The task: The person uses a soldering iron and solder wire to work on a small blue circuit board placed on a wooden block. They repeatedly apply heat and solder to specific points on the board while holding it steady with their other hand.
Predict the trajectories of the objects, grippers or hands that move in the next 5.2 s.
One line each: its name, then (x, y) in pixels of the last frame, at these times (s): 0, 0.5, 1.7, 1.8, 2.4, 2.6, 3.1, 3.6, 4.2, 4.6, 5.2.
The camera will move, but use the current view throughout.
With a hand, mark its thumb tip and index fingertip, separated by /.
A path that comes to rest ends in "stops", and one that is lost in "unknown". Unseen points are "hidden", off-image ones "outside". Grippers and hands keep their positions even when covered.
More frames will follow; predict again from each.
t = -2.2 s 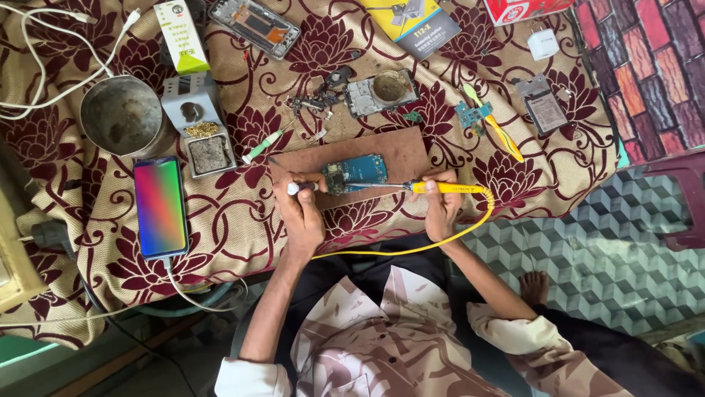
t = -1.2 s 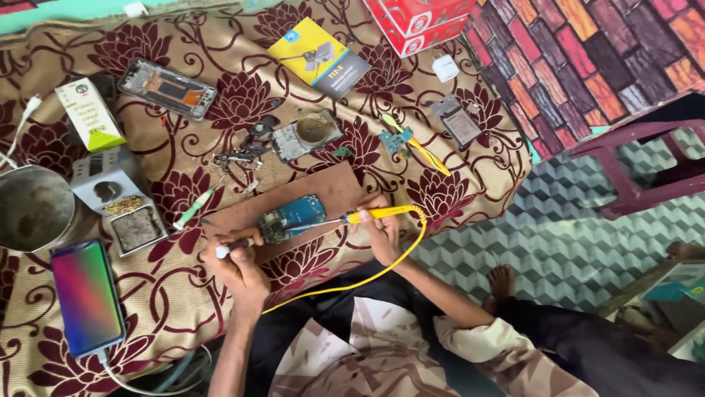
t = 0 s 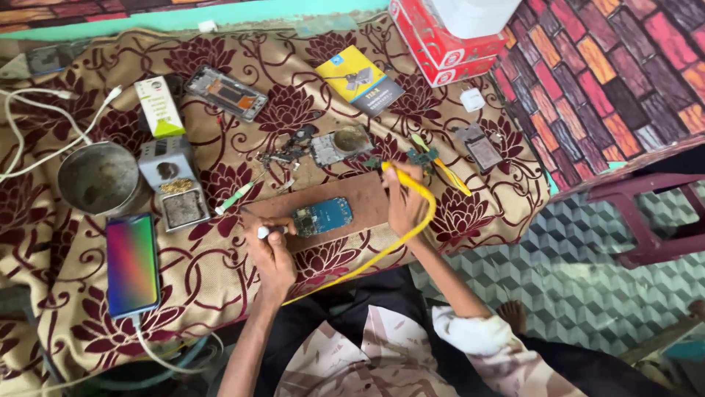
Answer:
yellow soldering iron: (392, 171) (382, 161) (380, 225) (382, 224) (383, 224) (381, 225) (357, 206) (377, 201) (386, 152) (403, 190) (381, 222)
right hand: (392, 174)/(394, 170) (380, 158)/(379, 157) (393, 226)/(383, 219) (394, 226)/(384, 218) (391, 221)/(384, 219) (389, 219)/(384, 217) (349, 202)/(354, 200) (377, 195)/(375, 196) (387, 147)/(382, 149) (424, 183)/(405, 187) (390, 218)/(382, 217)

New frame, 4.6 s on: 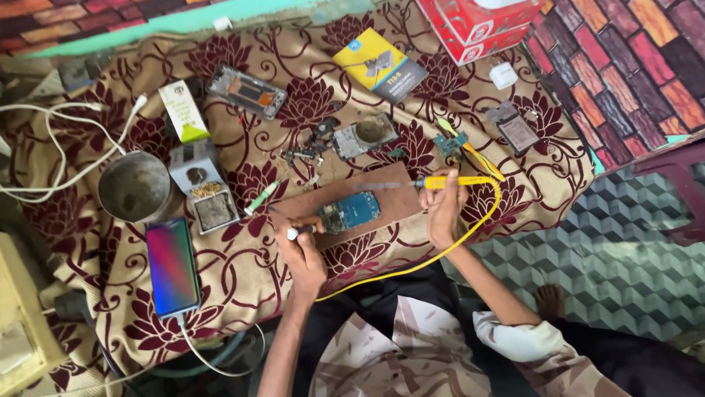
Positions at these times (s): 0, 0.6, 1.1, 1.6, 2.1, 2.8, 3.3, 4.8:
yellow soldering iron: (433, 182) (411, 216) (416, 216) (409, 202) (392, 216) (442, 233) (417, 202) (432, 208)
right hand: (455, 174)/(434, 178) (421, 212)/(411, 210) (422, 210)/(415, 211) (413, 191)/(413, 197) (375, 211)/(393, 218) (450, 223)/(448, 233) (424, 197)/(422, 205) (445, 209)/(432, 202)

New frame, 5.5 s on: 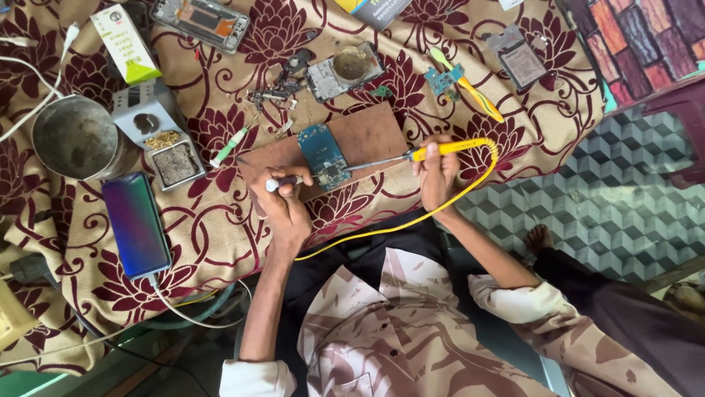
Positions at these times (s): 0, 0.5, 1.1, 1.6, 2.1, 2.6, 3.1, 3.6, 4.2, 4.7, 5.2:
yellow soldering iron: (422, 153) (422, 152) (424, 151) (426, 153) (425, 155) (427, 160) (417, 71) (405, 67) (420, 144) (411, 158) (413, 157)
right hand: (433, 144)/(424, 149) (432, 142)/(423, 144) (436, 143)/(426, 143) (438, 144)/(428, 146) (435, 148)/(426, 151) (431, 152)/(428, 157) (417, 67)/(415, 71) (404, 61)/(400, 68) (435, 137)/(422, 137) (419, 153)/(411, 152) (419, 147)/(412, 148)

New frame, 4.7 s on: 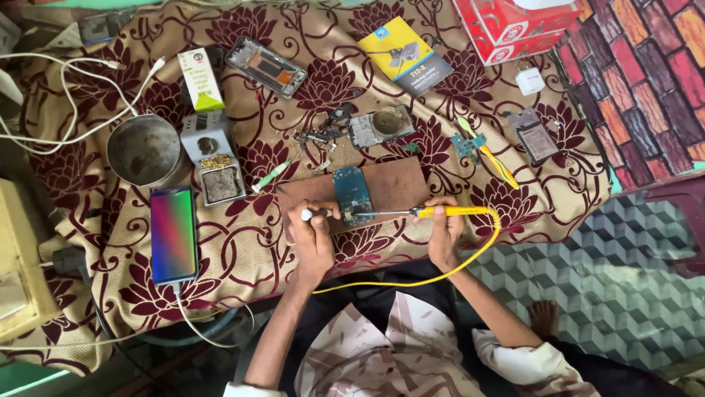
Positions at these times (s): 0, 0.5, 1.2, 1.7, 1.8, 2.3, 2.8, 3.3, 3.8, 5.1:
yellow soldering iron: (430, 212) (432, 211) (395, 191) (409, 200) (410, 205) (461, 180) (427, 142) (449, 168) (433, 213) (423, 215)
right hand: (438, 208)/(430, 207) (439, 203)/(433, 203) (376, 193)/(395, 198) (394, 201)/(405, 201) (393, 209)/(402, 207) (465, 182)/(460, 175) (423, 138)/(421, 142) (468, 162)/(449, 165) (443, 213)/(433, 207) (421, 211)/(425, 209)

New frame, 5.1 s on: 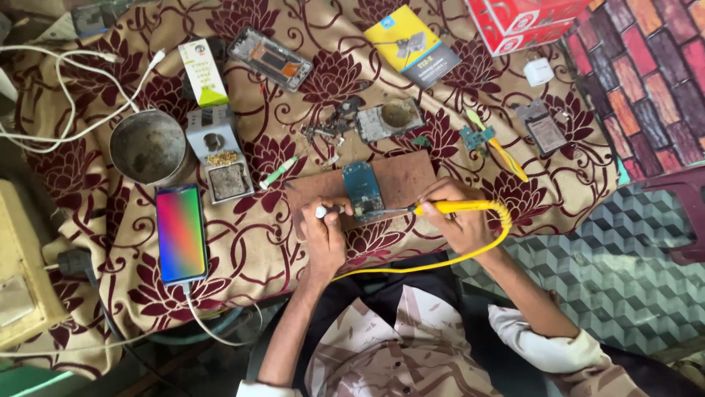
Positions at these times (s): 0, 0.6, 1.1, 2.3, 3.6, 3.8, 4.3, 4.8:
yellow soldering iron: (432, 208) (437, 204) (431, 207) (453, 138) (440, 199) (435, 205) (439, 209) (440, 222)
right hand: (430, 205)/(434, 203) (444, 196)/(440, 204) (422, 202)/(430, 206) (460, 131)/(454, 135) (455, 194)/(442, 193) (446, 202)/(435, 201) (452, 203)/(442, 204) (438, 214)/(440, 215)

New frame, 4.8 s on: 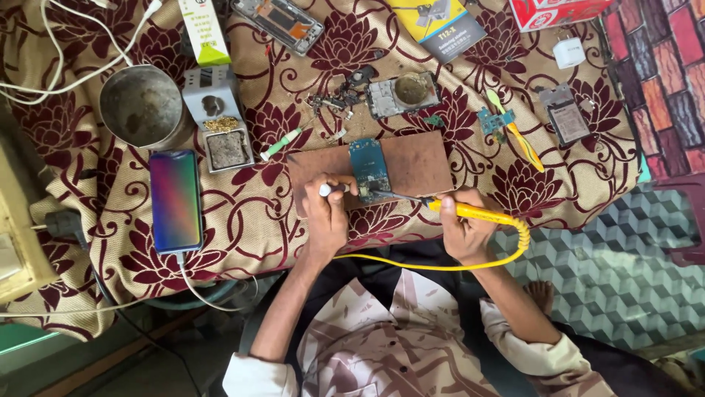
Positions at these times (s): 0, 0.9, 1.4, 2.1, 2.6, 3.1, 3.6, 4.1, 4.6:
yellow soldering iron: (446, 206) (474, 145) (457, 110) (442, 187) (434, 197) (440, 204) (422, 203) (424, 194) (438, 202)
small white-capped screwdriver: (335, 189) (327, 185) (325, 181) (321, 187) (320, 193) (324, 193) (328, 190) stops
left hand: (336, 189)/(334, 182) (330, 186)/(326, 180) (328, 183)/(325, 179) (324, 190)/(319, 184) (325, 196)/(319, 188) (330, 195)/(323, 188) (334, 191)/(328, 184) stops
right hand: (445, 198)/(447, 199) (481, 150)/(480, 143) (457, 105)/(455, 106) (458, 188)/(444, 183) (447, 191)/(436, 193) (449, 197)/(443, 202) (408, 194)/(422, 205) (411, 188)/(421, 191) (437, 192)/(438, 195)

